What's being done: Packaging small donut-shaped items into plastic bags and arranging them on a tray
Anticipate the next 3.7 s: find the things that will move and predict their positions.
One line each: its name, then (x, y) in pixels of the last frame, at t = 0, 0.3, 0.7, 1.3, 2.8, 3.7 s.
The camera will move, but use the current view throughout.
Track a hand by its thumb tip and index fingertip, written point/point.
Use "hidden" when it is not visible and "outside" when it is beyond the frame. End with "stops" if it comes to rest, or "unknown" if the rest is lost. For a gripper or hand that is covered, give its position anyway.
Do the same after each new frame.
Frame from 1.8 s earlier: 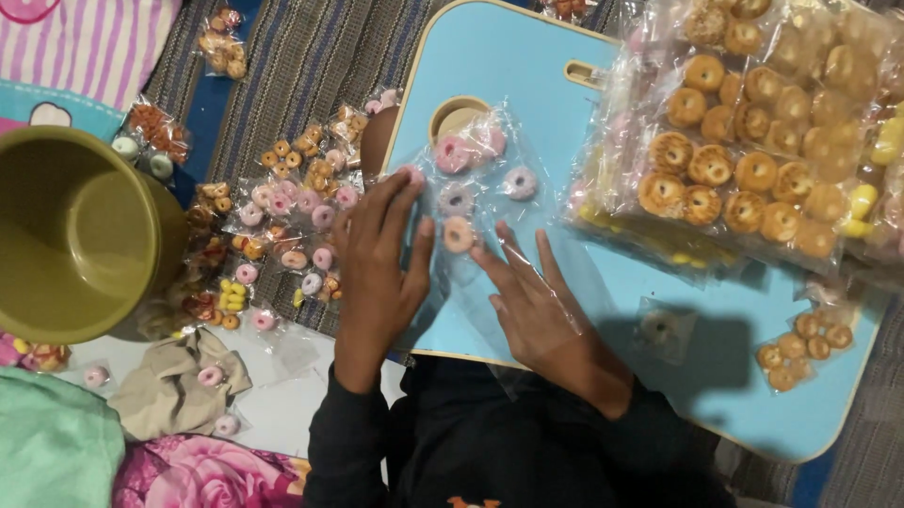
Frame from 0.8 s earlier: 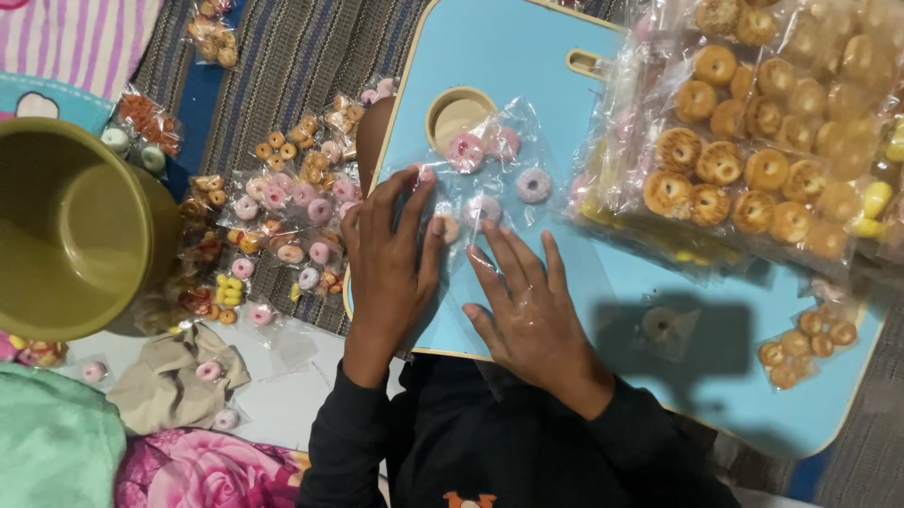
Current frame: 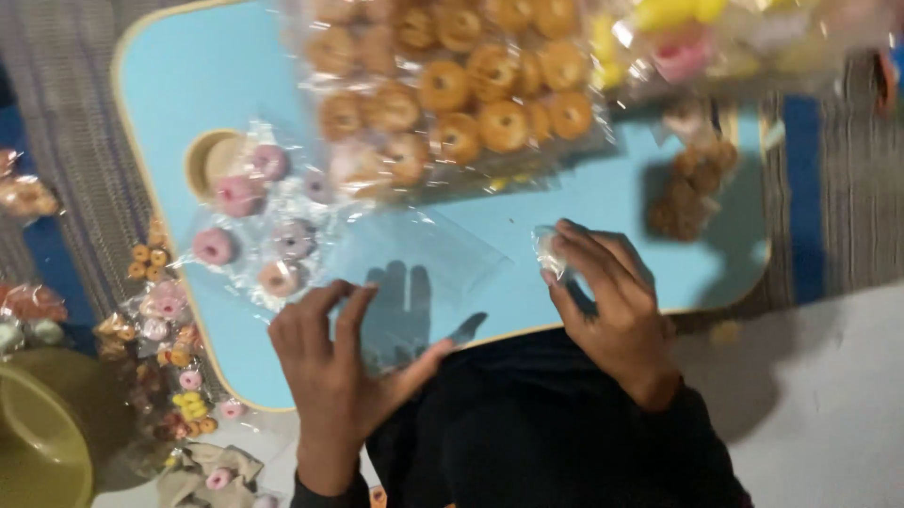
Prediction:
clear plastic bag of pastel donuts: (332, 254) (345, 248) (347, 243) (301, 242) (326, 245) (259, 269)
wrapped pale green donut: (552, 254) (539, 298) (438, 292) (405, 270) (363, 225) (363, 225)
wrapped peach donut: (686, 119) (686, 119) (686, 119) (686, 119) (670, 142) (404, 345)
left hand: (440, 331)/(362, 289) (408, 299)/(401, 301) (411, 304)/(403, 300) (400, 305)/(392, 300) (344, 288)/(284, 232) (344, 356)/(339, 339)
right hand: (548, 271)/(555, 247) (553, 292)/(546, 283) (474, 341)/(454, 273) (428, 345)/(411, 310) (662, 148)/(666, 145) (406, 391)/(385, 355)

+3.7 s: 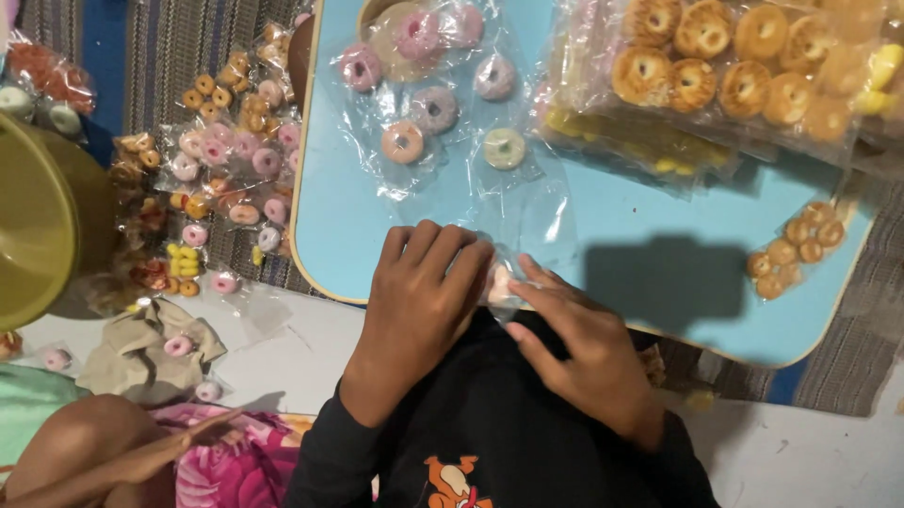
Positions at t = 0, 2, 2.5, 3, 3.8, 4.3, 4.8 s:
clear plastic bag of pastel donuts: (459, 141) (498, 167) (522, 151) (477, 135) (431, 123) (428, 127) (424, 126)
wrapped peach donut: (500, 285) hidden (442, 191) (442, 191) (442, 191) (429, 180) (455, 163)
wrapped pale green donut: hidden (817, 308) (794, 312) (763, 317) (482, 231) (422, 221) (409, 207)
wrapped peach donut: hidden (784, 262) (757, 274) (719, 291) (604, 187) stops
left hand: (487, 264)/(483, 247) (484, 171)/(469, 99) (501, 159)/(474, 93) (489, 246)/(494, 224) (516, 268)/(484, 264) (373, 169)/(371, 130) (393, 177)/(374, 129)
right hand: (513, 325)/(511, 283) (835, 301)/(849, 293) (756, 271)/(761, 251) (728, 291)/(753, 286) (497, 274)/(501, 242) (440, 243)/(431, 194) (446, 222)/(415, 190)

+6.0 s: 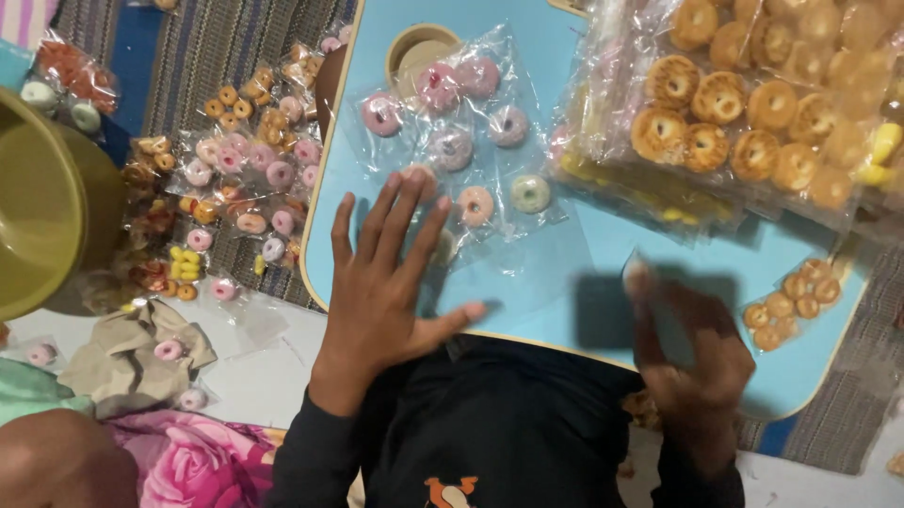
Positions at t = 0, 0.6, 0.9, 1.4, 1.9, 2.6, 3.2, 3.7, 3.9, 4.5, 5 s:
clear plastic bag of pastel donuts: (466, 176) (473, 175) (464, 170) (455, 167) (458, 170) (449, 185) (473, 234) (460, 234) (460, 233) (464, 243) (462, 246)
wrapped pale green donut: (530, 193) (530, 193) (530, 193) (527, 192) (524, 190) (522, 213) (529, 271) (518, 291) (516, 286) (513, 300) (508, 302)
wrapped peach donut: (476, 206) (476, 206) (476, 206) (476, 206) (476, 206) (473, 232) (471, 253) (464, 276) (461, 270) (463, 290) (461, 288)
wrapped pale green donut: (441, 246) (441, 246) (441, 246) (441, 246) (441, 246) (436, 270) (432, 289) (426, 309) (422, 301) (428, 315) (424, 310)
wrapped peach donut: (637, 275) (519, 236) (504, 199) (485, 153) (492, 161) (492, 161) (508, 218) (503, 241) (501, 234) (505, 258) (503, 259)
wrapped peach donut: (420, 181) (420, 181) (420, 181) (420, 181) (420, 181) (420, 181) (426, 215) (422, 239) (420, 230) (428, 253) (428, 249)
left hand: (493, 309)/(453, 201) (532, 293)/(519, 286) (534, 290)/(528, 284) (531, 294)/(521, 293) (447, 196)/(446, 129) (475, 251)/(479, 174) (416, 353)/(427, 344) (391, 343)/(408, 343) (386, 349)/(405, 346) (387, 325)/(401, 338) (388, 309)/(375, 311)
right hand: (634, 299)/(649, 285) (523, 289)/(530, 262) (472, 275)/(501, 215) (450, 236)/(470, 165) (471, 286)/(487, 221) (573, 296)/(558, 269) (568, 337)/(566, 334) (578, 320)/(568, 319) (583, 323)/(571, 318) (564, 288)/(560, 295) (554, 271)/(554, 306)

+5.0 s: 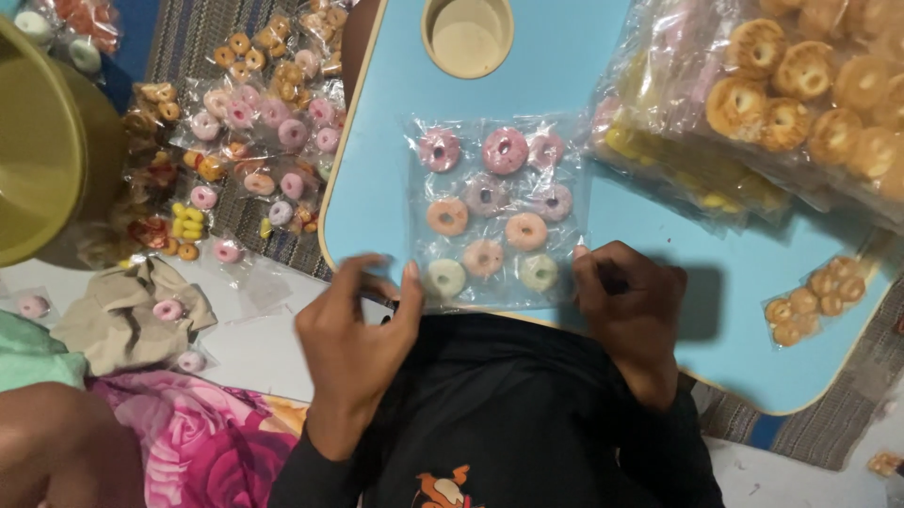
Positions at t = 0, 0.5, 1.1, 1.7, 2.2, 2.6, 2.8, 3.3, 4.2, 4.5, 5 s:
clear plastic bag of pastel donuts: (490, 212) (497, 197) (499, 177) (501, 176) (500, 178) (500, 179) (499, 186) (517, 204) (794, 332) outside outside
wrapped pale green donut: (537, 272) hidden hidden hidden hidden hidden hidden hidden outside outside outside
wrapped peach donut: (483, 257) hidden hidden hidden hidden hidden hidden (533, 254) outside outside outside
wrapped pale green donut: (445, 277) hidden hidden hidden hidden hidden hidden hidden (780, 199) outside outside
wrapped peach donut: (525, 231) hidden hidden hidden hidden hidden hidden (530, 222) (762, 282) outside hidden
wrapped peach donut: (448, 216) hidden hidden hidden hidden hidden hidden (456, 212) (624, 308) outside hidden
left hand: (409, 272)/(395, 273) (510, 210)/(510, 133) (507, 183)/(508, 111) (503, 189)/(507, 116) (506, 178)/(507, 111) (505, 179)/(506, 114) (506, 180)/(506, 114) (494, 223)/(478, 127) (709, 236)/(671, 140) outside outside
right hand: (582, 245)/(578, 281) (520, 230)/(511, 181) (501, 209)/(518, 123) (506, 202)/(517, 127) (511, 189)/(513, 121) (512, 190)/(514, 119) (512, 190)/(513, 119) (561, 216)/(564, 145) outside outside (885, 81)/outside

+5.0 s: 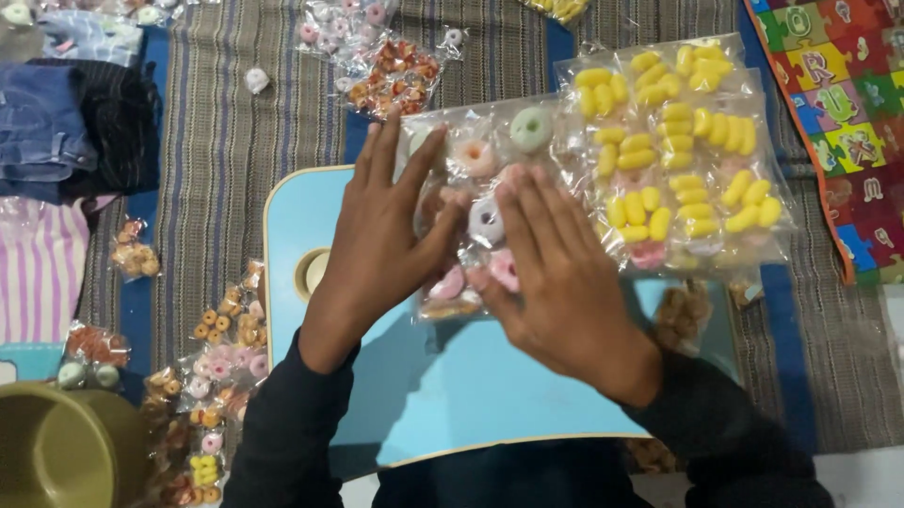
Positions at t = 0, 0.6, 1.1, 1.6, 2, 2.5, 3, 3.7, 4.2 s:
wrapped pale green donut: (531, 128) (532, 132) (532, 135) (527, 136) (526, 132) (500, 124) (512, 123) stops
wrapped peach donut: (476, 155) hidden hidden (473, 160) (473, 156) (448, 159) (459, 150) stops
wrapped pale green donut: (424, 143) hidden hidden (431, 152) (428, 146) (402, 159) (412, 144) stops
wrapped peach donut: hidden hidden hidden (512, 183) (515, 180) (495, 174) (501, 170) stops
stack of bagged brown donuts: (473, 299) (473, 299) (473, 299) (473, 299) (493, 255) (481, 247) (485, 243) stops
left hand: (461, 198)/(443, 129) (547, 189)/(545, 125) (549, 196)/(541, 132) (414, 142)/(404, 80) (421, 245)/(393, 206) (443, 242)/(410, 200) (438, 231)/(419, 191) (381, 203)/(403, 197) (421, 249)/(409, 211)
right hand: (473, 275)/(499, 184) (475, 273)/(510, 195) (474, 281)/(508, 199) (486, 284)/(525, 196) (571, 327)/(575, 318) (536, 302)/(540, 284) (526, 318)/(536, 282) (533, 327)/(539, 296) (559, 329)/(555, 300)

